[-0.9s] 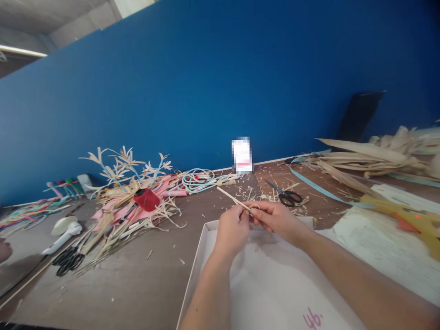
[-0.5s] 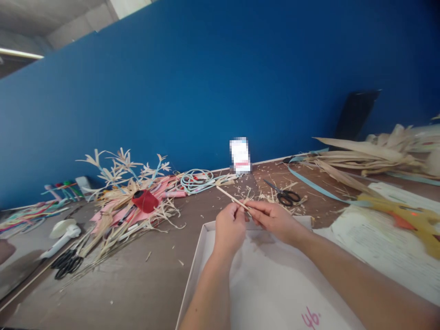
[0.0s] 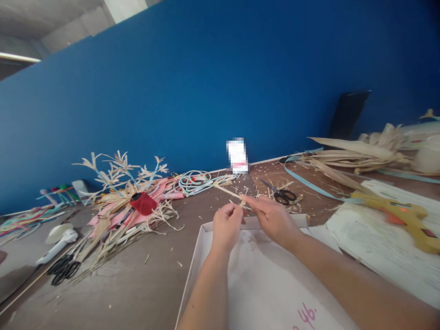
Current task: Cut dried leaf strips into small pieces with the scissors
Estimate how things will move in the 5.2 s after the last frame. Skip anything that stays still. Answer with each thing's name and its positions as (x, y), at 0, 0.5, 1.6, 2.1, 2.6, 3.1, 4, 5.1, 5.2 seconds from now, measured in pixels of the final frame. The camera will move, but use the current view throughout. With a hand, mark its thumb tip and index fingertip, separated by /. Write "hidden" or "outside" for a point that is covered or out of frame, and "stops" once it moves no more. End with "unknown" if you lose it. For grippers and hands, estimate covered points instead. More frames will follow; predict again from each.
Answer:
thin wooden stick: (233, 194) (245, 188) (259, 180) (250, 186) (249, 188) (235, 199) (231, 203) (236, 194) (239, 193)
small dried leaf strip: (244, 207) (245, 208) (258, 239) stops
small dried leaf strip: hidden hidden hidden hidden hidden (238, 209) (243, 201) (240, 205) (241, 204)
left hand: (240, 211)/(246, 215) (237, 207)/(243, 210) (240, 220)/(244, 227) (230, 230)/(232, 230) (236, 217)/(237, 220) (241, 210)/(236, 199) (241, 211)/(244, 215) (241, 208)/(243, 213) (239, 208)/(243, 210)
right hand: (259, 209)/(242, 196) (253, 197)/(248, 192) (266, 191)/(263, 182) (259, 196)/(254, 189) (258, 197)/(252, 191) (248, 210)/(240, 204) (247, 215)/(238, 206) (251, 205)/(243, 197) (252, 204)/(244, 196)

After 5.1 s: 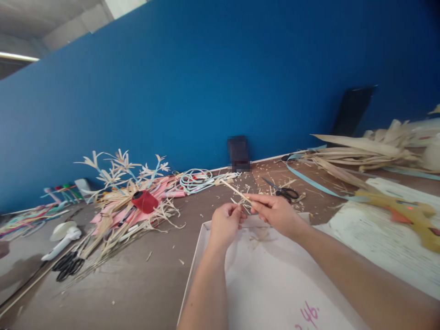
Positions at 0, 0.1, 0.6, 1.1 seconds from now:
thin wooden stick: (238, 192) (240, 192) (234, 199) (258, 176)
right hand: (253, 204)/(245, 195) (253, 203)/(246, 195) (248, 209)/(240, 200) (266, 186)/(262, 179)

